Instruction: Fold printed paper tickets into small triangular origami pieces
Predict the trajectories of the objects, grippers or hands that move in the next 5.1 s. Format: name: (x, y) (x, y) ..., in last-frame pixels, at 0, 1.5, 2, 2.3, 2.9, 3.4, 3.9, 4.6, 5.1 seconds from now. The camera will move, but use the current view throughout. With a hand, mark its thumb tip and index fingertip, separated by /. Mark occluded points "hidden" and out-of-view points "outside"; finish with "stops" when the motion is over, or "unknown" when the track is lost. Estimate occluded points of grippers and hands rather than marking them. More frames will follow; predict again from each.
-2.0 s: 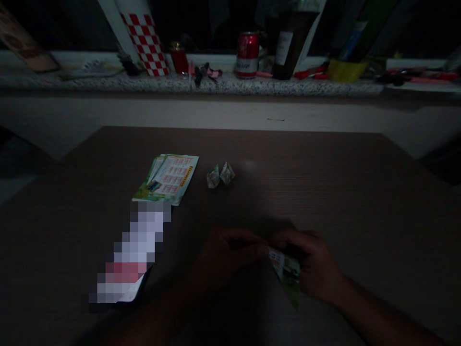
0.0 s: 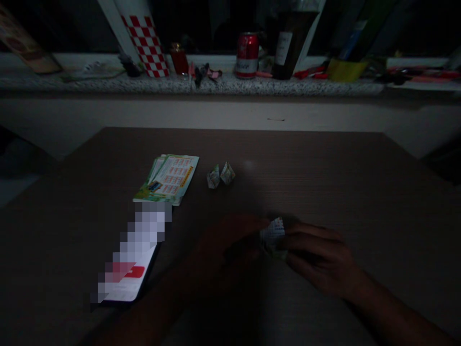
folded printed paper ticket: (273, 237) (267, 255) (273, 257) (270, 252) (269, 263) (268, 256) (267, 255) (269, 271) (268, 271)
left hand: (256, 252)/(268, 227) (254, 255)/(256, 255) (259, 260)/(260, 264) (258, 259)/(258, 260) (266, 257)/(270, 258) (262, 253)/(267, 254) (264, 251)/(265, 255) (264, 260)/(266, 261) (262, 256)/(262, 258)
right hand: (284, 255)/(275, 254) (277, 263)/(279, 265) (285, 265)/(292, 270) (283, 259)/(288, 267) (278, 270)/(281, 277) (278, 258)/(281, 255) (273, 254)/(273, 247) (277, 265)/(283, 274) (278, 258)/(277, 260)

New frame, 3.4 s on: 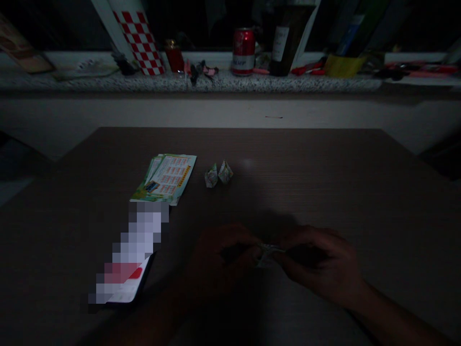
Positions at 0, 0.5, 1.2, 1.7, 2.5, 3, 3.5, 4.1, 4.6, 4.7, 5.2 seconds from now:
folded printed paper ticket: (266, 255) (265, 254) (267, 270) (266, 270) (268, 265) (267, 263) (264, 254) (259, 245) (272, 229) (269, 228) (266, 238)
left hand: (259, 252)/(265, 253) (261, 250)/(263, 254) (262, 259)/(263, 260) (260, 255)/(260, 257) (261, 253)/(262, 254) (259, 250)/(259, 252) (255, 243)/(256, 244) (250, 233)/(247, 234) (257, 235)/(259, 235) (259, 239)/(258, 239) (260, 241)/(259, 247)
right hand: (276, 256)/(278, 254) (271, 253)/(270, 246) (275, 264)/(280, 272) (276, 257)/(275, 259) (279, 250)/(281, 254) (277, 247)/(280, 254) (270, 246)/(275, 259) (274, 242)/(269, 233) (273, 239)/(268, 236) (271, 240)/(268, 239) (265, 246)/(267, 248)

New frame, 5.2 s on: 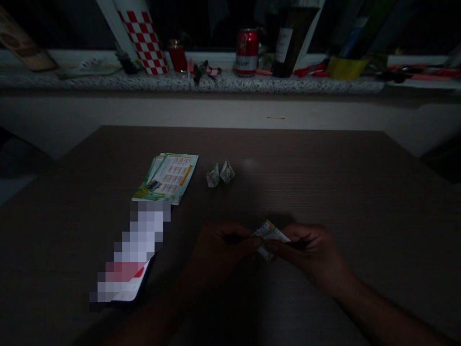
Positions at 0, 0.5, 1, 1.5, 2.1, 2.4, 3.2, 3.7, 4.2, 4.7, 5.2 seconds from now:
folded printed paper ticket: (269, 238) (268, 243) (267, 253) (269, 267) (270, 274) (273, 277) (270, 273) (268, 277) (263, 259) (263, 251) (266, 254)
left hand: (262, 241)/(261, 247) (264, 244)/(264, 239) (264, 247)/(264, 254) (270, 257)/(266, 265) (271, 264)/(262, 270) (273, 265)/(267, 273) (271, 264)/(263, 272) (267, 266)/(263, 272) (263, 250)/(257, 256) (261, 242)/(257, 251) (261, 237)/(254, 254)
right hand: (267, 246)/(269, 248) (270, 247)/(270, 248) (269, 250)/(265, 248) (270, 252)/(268, 255) (276, 255)/(271, 257) (280, 256)/(281, 265) (279, 254)/(279, 259) (279, 260)/(279, 263) (273, 250)/(275, 256) (275, 244)/(273, 247) (274, 236)/(272, 226)

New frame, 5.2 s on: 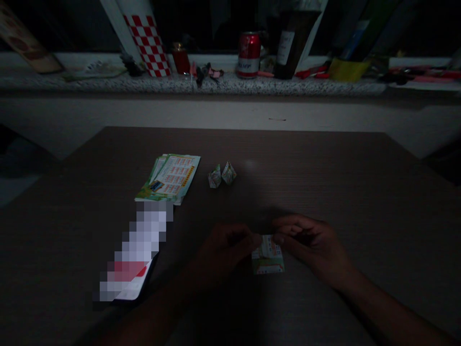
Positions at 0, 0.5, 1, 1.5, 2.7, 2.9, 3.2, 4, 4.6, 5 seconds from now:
folded printed paper ticket: (267, 255) (260, 235) (269, 239) (271, 242) (264, 240) (267, 243) (267, 242) (275, 245) (271, 244) (267, 244)
left hand: (262, 238)/(256, 255) (248, 221)/(246, 238) (259, 249)/(256, 236) (259, 251)/(261, 246) (251, 234)/(248, 241) (257, 238)/(252, 245) (253, 236)/(244, 246) (266, 245)/(253, 242) (265, 243)/(240, 246) (262, 241)/(236, 244)
right hand: (275, 236)/(273, 227) (273, 251)/(269, 239) (285, 250)/(281, 239) (288, 251)/(282, 246) (283, 238)/(286, 235) (273, 242)/(276, 234) (277, 241)/(280, 239) (276, 241)/(300, 249) (274, 239)/(296, 246) (275, 241)/(294, 245)

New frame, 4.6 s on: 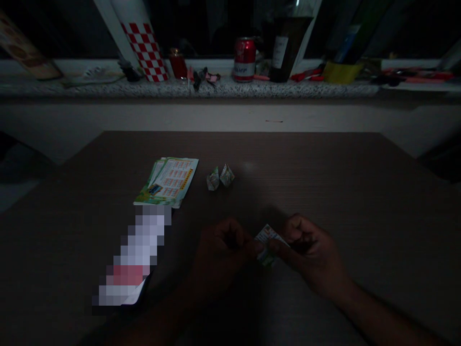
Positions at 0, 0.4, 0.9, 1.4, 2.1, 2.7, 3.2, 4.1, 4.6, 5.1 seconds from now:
folded printed paper ticket: (268, 245) (264, 245) (273, 258) (271, 257) (266, 233) (267, 233) (265, 234) (265, 245) (271, 257) (272, 261)
left hand: (262, 244)/(238, 248) (259, 242)/(234, 247) (264, 250)/(239, 244) (266, 260)/(262, 243) (256, 249)/(262, 240) (256, 240)/(258, 244) (258, 240)/(248, 243) (261, 236)/(261, 239) (265, 245)/(263, 251) (267, 250)/(263, 257)
right hand: (272, 241)/(293, 246) (272, 242)/(291, 245) (278, 243)/(268, 222) (273, 244)/(264, 235) (280, 245)/(278, 240) (279, 237)/(284, 248) (278, 236)/(287, 250) (265, 253)/(272, 269) (282, 248)/(287, 284) (289, 245)/(295, 284)

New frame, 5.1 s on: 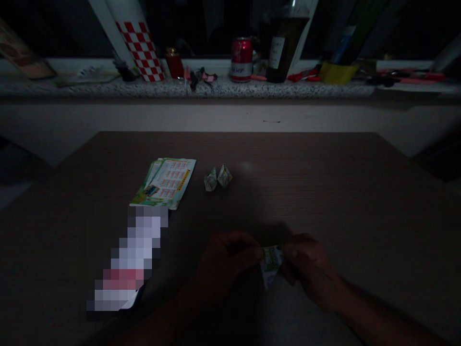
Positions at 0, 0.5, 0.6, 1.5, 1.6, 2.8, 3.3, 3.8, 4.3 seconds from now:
folded printed paper ticket: (271, 262) (272, 257) (272, 255) (264, 256) (262, 258) (273, 266) (274, 271) (274, 276) (267, 261)
left hand: (265, 252)/(261, 258) (265, 248)/(261, 254) (264, 247)/(262, 253) (258, 243)/(254, 250) (258, 245)/(253, 252) (261, 249)/(255, 264) (260, 253)/(263, 268) (259, 256)/(263, 279) (255, 249)/(267, 267)
right hand: (288, 246)/(293, 285) (272, 263)/(290, 290) (269, 268)/(288, 292) (267, 263)/(263, 269) (266, 266)/(263, 271) (274, 260)/(265, 257) (282, 272)/(264, 272) (269, 284)/(272, 294) (279, 270)/(273, 286)

